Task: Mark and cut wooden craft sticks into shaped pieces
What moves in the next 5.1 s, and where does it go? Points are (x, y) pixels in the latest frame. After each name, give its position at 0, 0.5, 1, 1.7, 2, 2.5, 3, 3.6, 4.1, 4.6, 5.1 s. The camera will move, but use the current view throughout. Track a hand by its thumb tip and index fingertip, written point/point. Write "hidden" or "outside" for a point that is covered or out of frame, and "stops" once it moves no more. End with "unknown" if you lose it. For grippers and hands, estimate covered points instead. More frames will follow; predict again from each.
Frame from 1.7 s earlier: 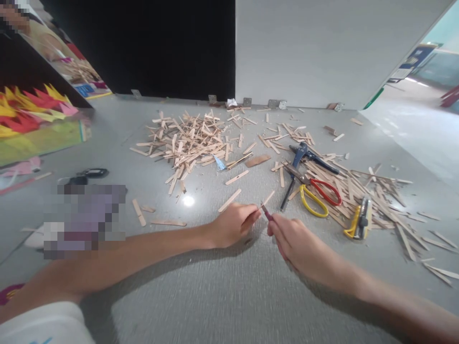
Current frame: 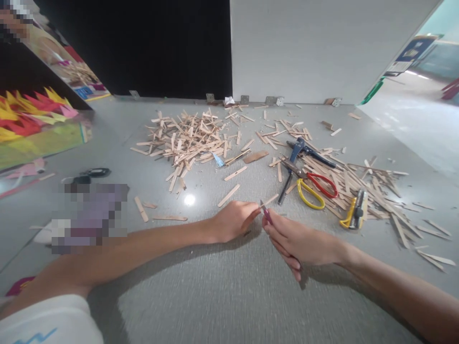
wooden craft stick: (266, 203) (265, 203) (265, 206) (263, 197) (258, 204) (251, 195) (269, 188) (274, 186) (276, 190) (274, 186) (259, 172)
maroon pen-style craft knife: (272, 223) (270, 223) (270, 222) (270, 214) (271, 216) (283, 210) (304, 181) (306, 214) (302, 220) (306, 220) (273, 224)
left hand: (263, 211)/(252, 223) (262, 210)/(254, 223) (257, 212)/(253, 224) (266, 207)/(253, 219) (272, 226)/(269, 204) (268, 217)/(256, 203) (265, 199)/(270, 193) (262, 202)/(268, 199) (265, 206)/(265, 207) (261, 203)/(261, 206) (252, 184)/(251, 189)
right hand: (256, 229)/(267, 237) (252, 226)/(265, 233) (259, 232)/(268, 237) (261, 213)/(268, 224) (267, 217)/(268, 232) (279, 207)/(286, 223) (296, 185)/(292, 191) (291, 211)/(282, 214) (290, 217)/(282, 217) (293, 216)/(284, 216) (288, 205)/(285, 213)

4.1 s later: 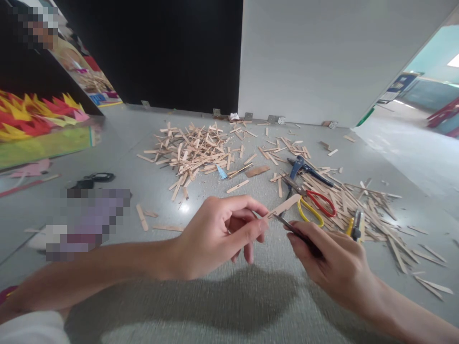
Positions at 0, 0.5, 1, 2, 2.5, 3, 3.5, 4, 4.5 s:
wooden craft stick: (281, 207) (279, 204) (265, 189) (251, 167) (259, 176) stops
maroon pen-style craft knife: (305, 239) (309, 239) (277, 242) stops
scissors with red and yellow handles: (303, 193) (303, 193) (303, 193) (308, 229) (297, 251) (299, 251) (300, 252) (297, 238) (298, 237)
left hand: (271, 223)/(270, 223) (267, 220)/(267, 222) (259, 201)/(257, 205) (237, 174)/(240, 186) (242, 184)/(252, 181) (245, 189)/(255, 186) (246, 189)/(256, 186) (246, 199)/(260, 192) (260, 191)/(263, 191)
right hand: (294, 235)/(285, 234) (297, 234)/(288, 233) (289, 221)/(286, 230) (291, 235)/(304, 259) (270, 263)/(310, 274) (269, 255)/(308, 273) (271, 246)/(308, 273) (278, 234)/(300, 255) (284, 233)/(307, 257)

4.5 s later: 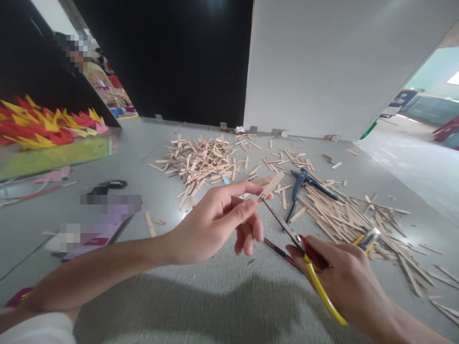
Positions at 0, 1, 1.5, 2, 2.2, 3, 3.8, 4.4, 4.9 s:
wooden craft stick: (268, 188) (274, 214) (261, 179) (259, 200) (259, 202) (254, 237) (257, 237) (260, 242) (264, 241)
scissors with red and yellow handles: (303, 250) (308, 250) (308, 228) (332, 231) (322, 231) (297, 256) (298, 261) (303, 264) (308, 256)
left hand: (266, 203)/(269, 203) (262, 213)/(293, 222) (254, 192)/(259, 192) (254, 199)/(255, 217) (246, 199)/(242, 213) (248, 229)/(240, 238) (251, 231)/(243, 237) (254, 238)/(246, 243) (257, 242)/(250, 248)
right hand: (289, 245)/(312, 271) (307, 237)/(310, 260) (305, 225)/(315, 232) (339, 248)/(342, 238) (306, 240)/(323, 238) (291, 258)/(317, 277) (284, 266)/(314, 281) (292, 273)/(320, 280) (340, 259)/(331, 267)

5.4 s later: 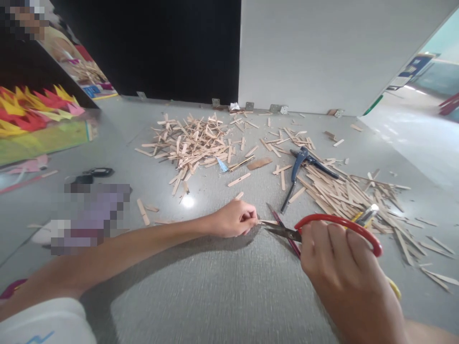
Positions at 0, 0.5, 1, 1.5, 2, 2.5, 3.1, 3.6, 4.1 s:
wooden craft stick: (265, 222) (262, 214) (258, 199) (253, 157) (263, 165) (275, 173) (255, 159) (251, 185) (250, 191)
maroon pen-style craft knife: (288, 234) (288, 234) (288, 234) (288, 234) (288, 234) (288, 234) (288, 234) (288, 234) (289, 205)
scissors with red and yellow handles: (298, 236) (303, 224) (317, 206) (303, 242) (305, 244) (307, 240) (320, 194) (324, 185) (324, 185)
left hand: (257, 222)/(249, 229) (256, 215)/(249, 223) (255, 198)/(248, 210) (245, 176)/(244, 184) (250, 189)/(249, 196) (251, 192)/(251, 200) (243, 177)/(242, 189) (249, 202)/(252, 197) (246, 208)/(248, 206)
right hand: (319, 234)/(322, 254) (334, 220)/(324, 225) (349, 198)/(335, 217) (278, 240)/(304, 265) (274, 242)/(310, 264) (279, 237)/(316, 259) (310, 200)/(330, 214) (299, 207)/(306, 218) (285, 207)/(282, 204)

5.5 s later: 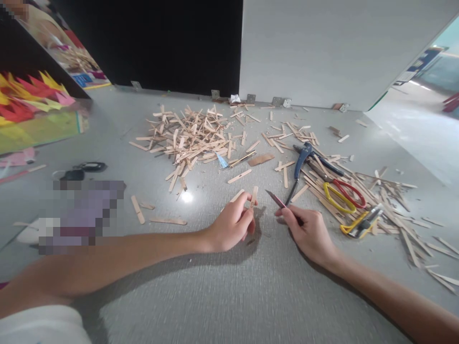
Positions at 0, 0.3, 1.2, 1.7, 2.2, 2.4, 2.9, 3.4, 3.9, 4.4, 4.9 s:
wooden craft stick: (254, 199) (256, 199) (261, 223) (262, 227) (262, 232) stops
maroon pen-style craft knife: (289, 212) (289, 208) (304, 218) (308, 232) (304, 239) (302, 238) (302, 240) (302, 250) (302, 249) (301, 236) (301, 199)
left hand: (256, 210)/(255, 210) (258, 210)/(258, 209) (264, 235)/(264, 209) (262, 247)/(269, 220) (261, 249)/(271, 226) (261, 249)/(271, 226) (262, 252)/(271, 229) (262, 246)/(271, 232) (261, 246)/(273, 226) (261, 245)/(270, 227) (255, 204)/(244, 215)
right hand: (281, 210)/(277, 220) (296, 212)/(282, 207) (285, 208)/(278, 214) (271, 222)/(272, 229) (265, 227)/(274, 242) (265, 226)/(274, 242) (265, 229)/(275, 244) (267, 230)/(274, 245) (269, 232)/(276, 248) (265, 230)/(272, 239) (289, 196)/(282, 207)

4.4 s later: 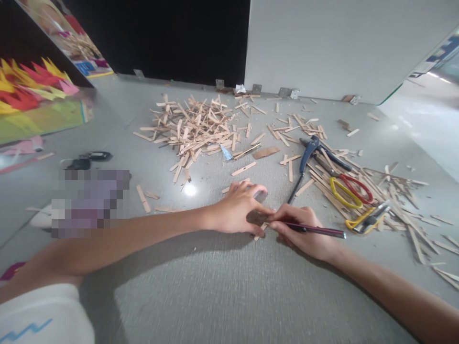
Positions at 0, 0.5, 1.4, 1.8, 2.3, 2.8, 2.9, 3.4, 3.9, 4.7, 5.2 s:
maroon pen-style craft knife: (308, 228) (306, 191) (303, 212) (301, 208) (302, 222) (310, 230) (311, 236) (307, 232) (305, 228) stops
left hand: (263, 237)/(273, 220) (259, 197)/(247, 207) (265, 246)/(273, 211) (265, 246)/(273, 211) (265, 245)/(273, 212) (267, 244)/(276, 212) (266, 244)/(276, 214) (266, 245)/(275, 219) (269, 220)/(268, 213) (270, 217)/(273, 206) (268, 248)/(278, 219)
right hand: (268, 222)/(275, 231) (295, 189)/(286, 200) (275, 206)/(274, 221) (277, 201)/(275, 216) (275, 214)/(271, 223) (276, 221)/(276, 232) (274, 224)/(276, 235) (270, 218)/(277, 233) stops

